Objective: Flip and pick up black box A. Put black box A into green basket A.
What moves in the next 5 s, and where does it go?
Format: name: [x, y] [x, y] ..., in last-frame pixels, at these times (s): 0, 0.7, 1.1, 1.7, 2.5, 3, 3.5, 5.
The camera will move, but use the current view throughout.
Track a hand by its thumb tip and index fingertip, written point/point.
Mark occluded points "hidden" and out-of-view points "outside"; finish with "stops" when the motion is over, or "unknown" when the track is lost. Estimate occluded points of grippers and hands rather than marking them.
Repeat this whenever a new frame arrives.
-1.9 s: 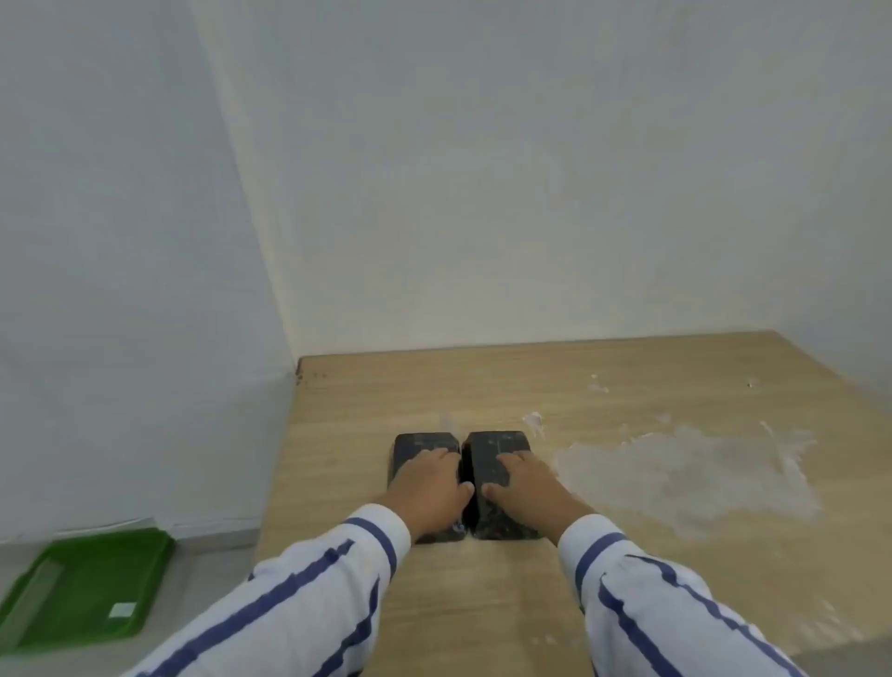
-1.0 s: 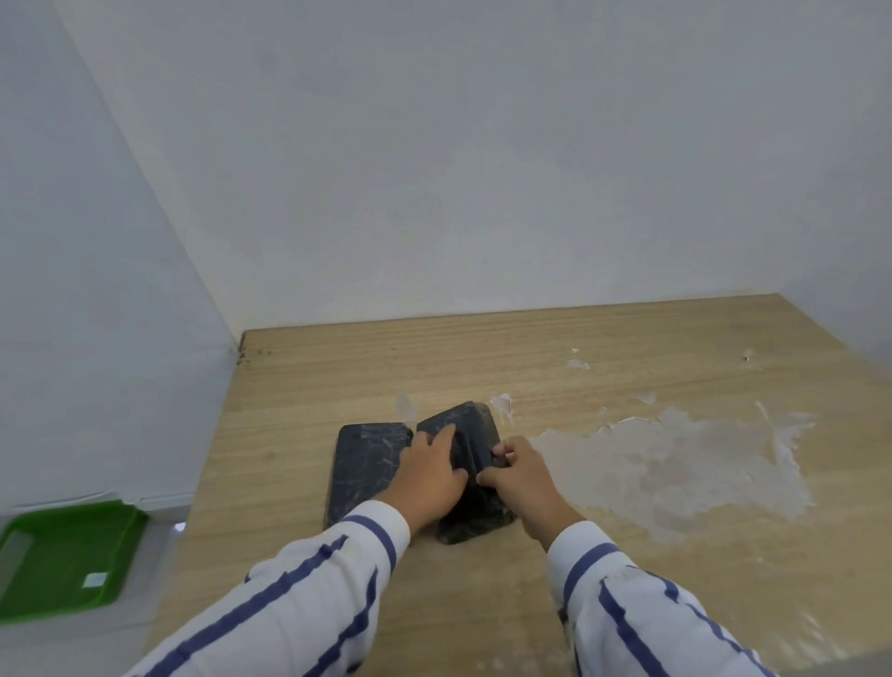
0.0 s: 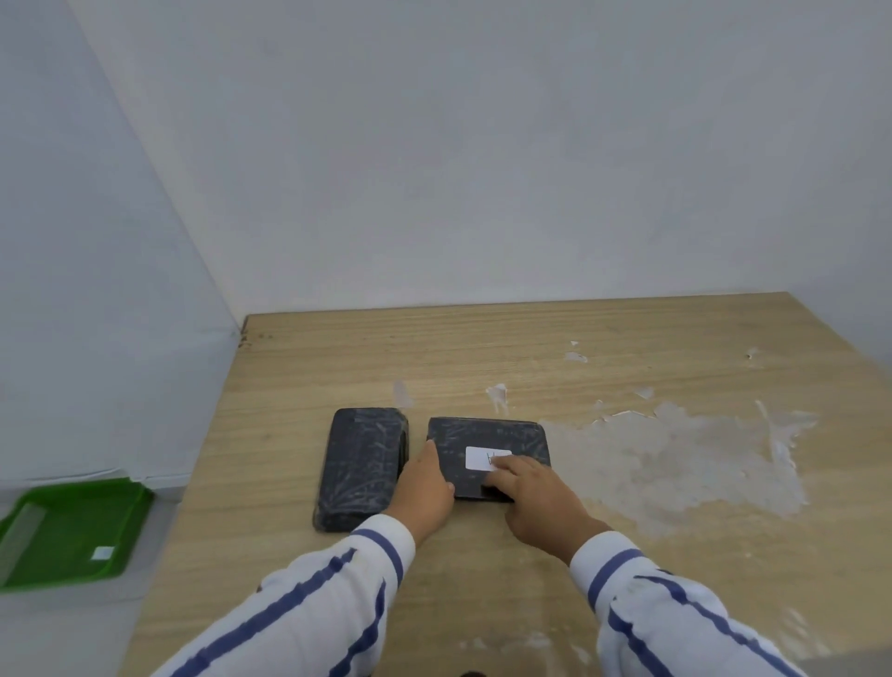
black box labeled A: [486, 458] [479, 462] [490, 453] [488, 469] [484, 472] [484, 465] [483, 432] outside
left hand: [451, 478]/[430, 434] [456, 465]/[425, 425] [482, 482]/[441, 437] [453, 468]/[458, 432] [439, 478]/[420, 433] [427, 445]/[417, 425] [411, 403]/[414, 392] outside
right hand: [508, 497]/[482, 474] [502, 475]/[504, 453] [501, 466]/[516, 434] [504, 458]/[504, 422] [512, 466]/[533, 456] [540, 439]/[545, 451] [544, 400]/[549, 413] outside

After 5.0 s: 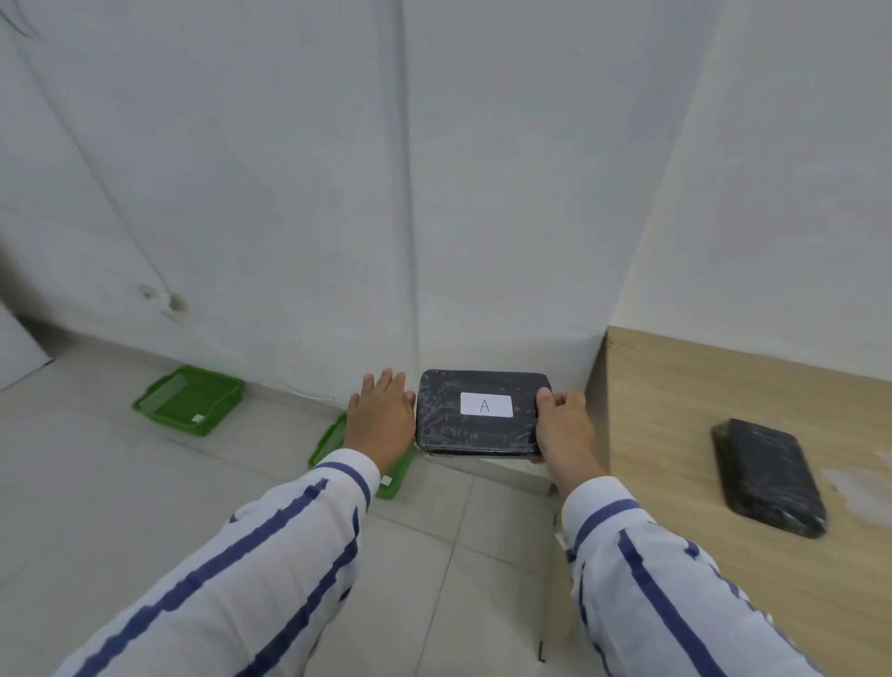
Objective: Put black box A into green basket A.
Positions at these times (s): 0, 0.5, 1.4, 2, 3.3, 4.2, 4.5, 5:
black box labeled A: [484, 412] [346, 327] [126, 275] [82, 241] [118, 316] [166, 381] [168, 387] [167, 390]
left hand: [407, 390]/[401, 371] [287, 326]/[285, 316] [84, 275]/[95, 271] [54, 239]/[67, 240] [109, 312]/[120, 311] [160, 379]/[167, 372] stops
right hand: [546, 387]/[546, 405] [400, 308]/[402, 319] [178, 265]/[183, 275] [126, 236]/[132, 245] [150, 317]/[152, 323] [192, 381]/[196, 386] [194, 388]/[199, 393] [190, 392]/[198, 396]

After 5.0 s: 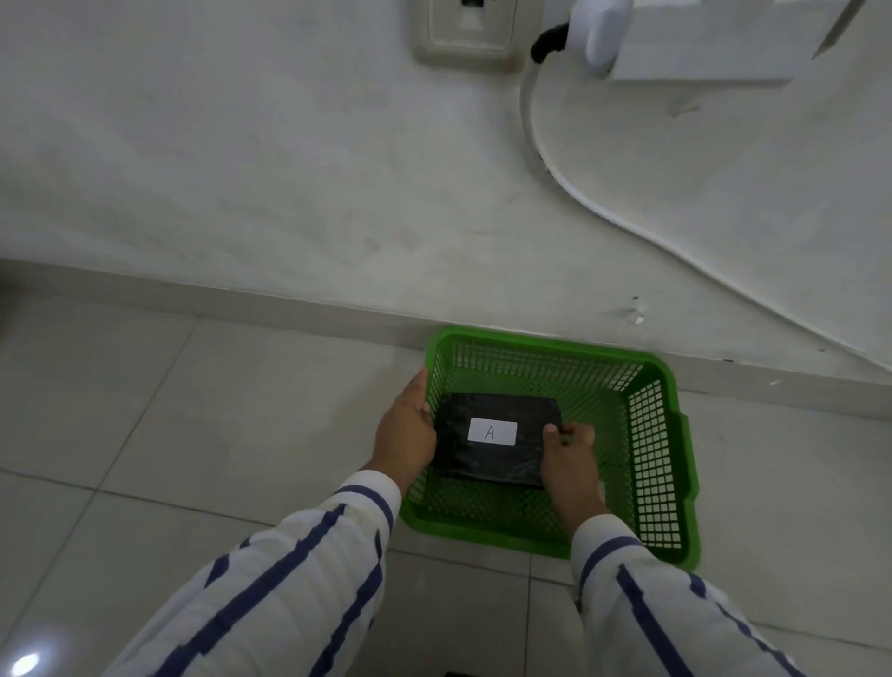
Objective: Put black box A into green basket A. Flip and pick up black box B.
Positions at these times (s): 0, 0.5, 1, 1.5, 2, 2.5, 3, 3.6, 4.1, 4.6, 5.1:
black box labeled A: [495, 437] [497, 437] [494, 406] [495, 401] [506, 403] [506, 403] [506, 403] [506, 403] [506, 403] [506, 403] hidden
left hand: [422, 406]/[424, 364] [423, 402]/[426, 362] [426, 404]/[425, 363] [431, 402]/[431, 363] [445, 405]/[434, 366] unknown
right hand: [551, 425]/[561, 427] [499, 475]/[497, 439] [495, 438]/[495, 408] [502, 435]/[499, 404] [521, 438]/[516, 403] unknown

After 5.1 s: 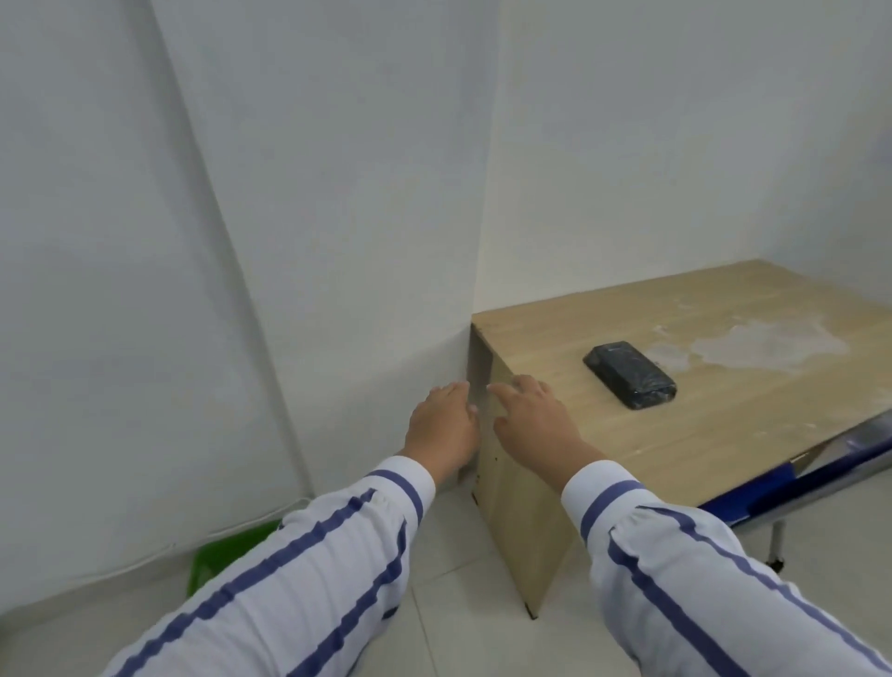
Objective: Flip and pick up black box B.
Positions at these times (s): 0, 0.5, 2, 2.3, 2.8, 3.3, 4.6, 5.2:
black box labeled B: [630, 374] [630, 374] [615, 350] [613, 355] [617, 366] [606, 371] [612, 384] [619, 382]
left hand: [471, 403]/[465, 385] [574, 377]/[561, 364] [605, 333]/[601, 345] [601, 336]/[605, 343] [603, 367]/[615, 362] [597, 371]/[569, 362] [588, 370]/[563, 369] [591, 371]/[588, 375]
right hand: [501, 413]/[492, 378] [596, 390]/[584, 367] [639, 343]/[626, 328] [642, 355]/[621, 342] [645, 376]/[623, 367] [628, 373]/[619, 361] [633, 362]/[636, 354] [639, 359]/[644, 362]

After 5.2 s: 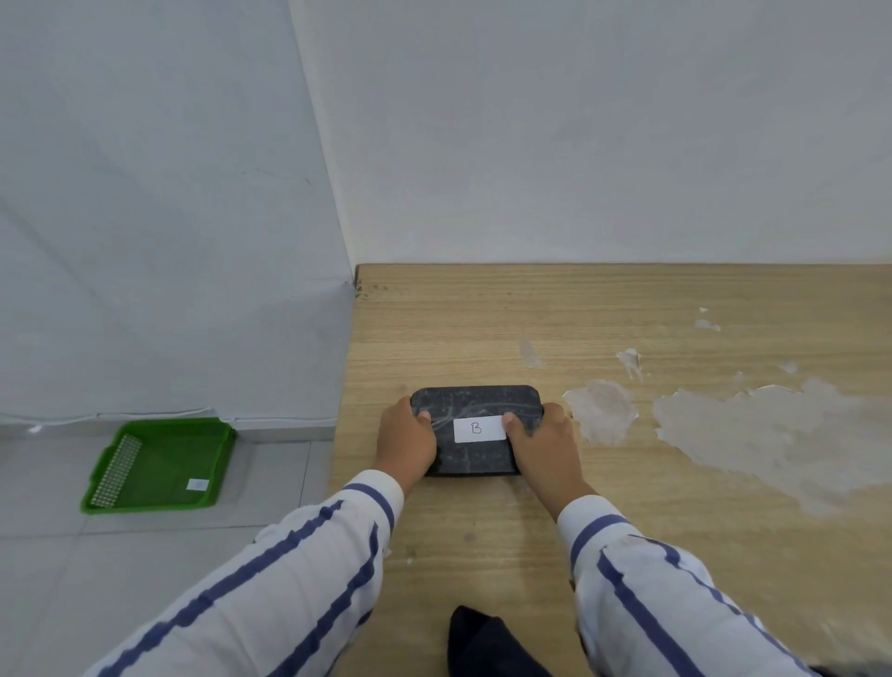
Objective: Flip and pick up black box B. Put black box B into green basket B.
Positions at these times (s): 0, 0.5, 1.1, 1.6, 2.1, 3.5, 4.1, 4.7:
black box labeled B: [477, 430] [476, 421] [482, 397] [406, 413] [127, 522] outside [1, 407] [131, 454]
left hand: [422, 407]/[427, 407] [419, 397]/[424, 394] [395, 368]/[385, 358] [313, 389]/[311, 377] outside/[9, 480] outside outside [79, 445]/[89, 439]
right hand: [507, 412]/[532, 413] [531, 396]/[534, 405] [541, 367]/[544, 377] [466, 379]/[471, 386] [196, 479]/[213, 483] outside [31, 390]/[43, 397] [151, 442]/[165, 444]

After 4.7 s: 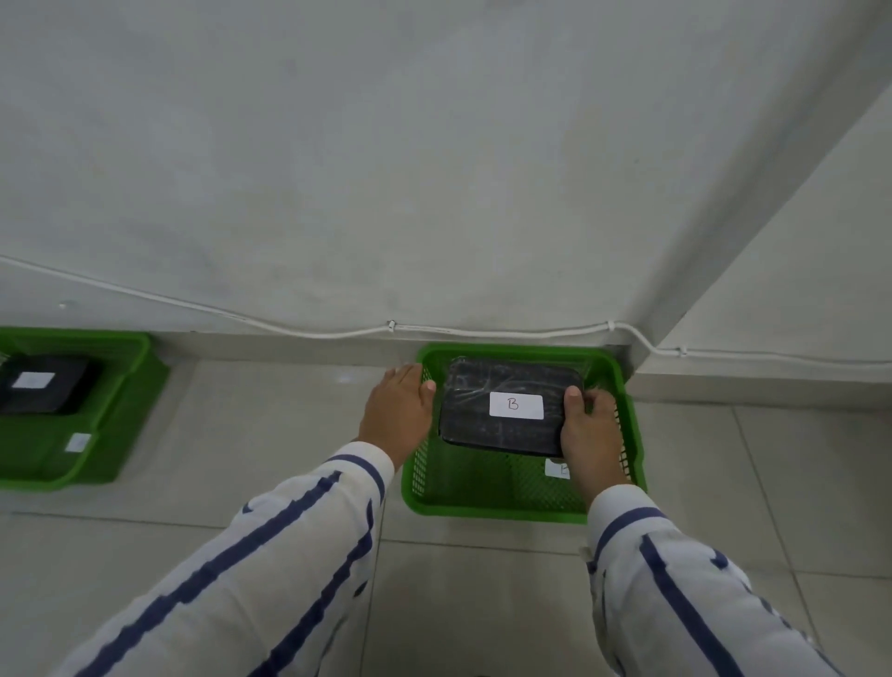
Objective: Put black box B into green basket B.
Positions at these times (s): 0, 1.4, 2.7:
black box labeled B: [513, 406] [484, 430] [479, 401]
left hand: [428, 380]/[422, 370] [423, 414]/[416, 374] [419, 403]/[419, 376]
right hand: [574, 386]/[578, 392] [520, 418]/[533, 411] [485, 438]/[475, 403]

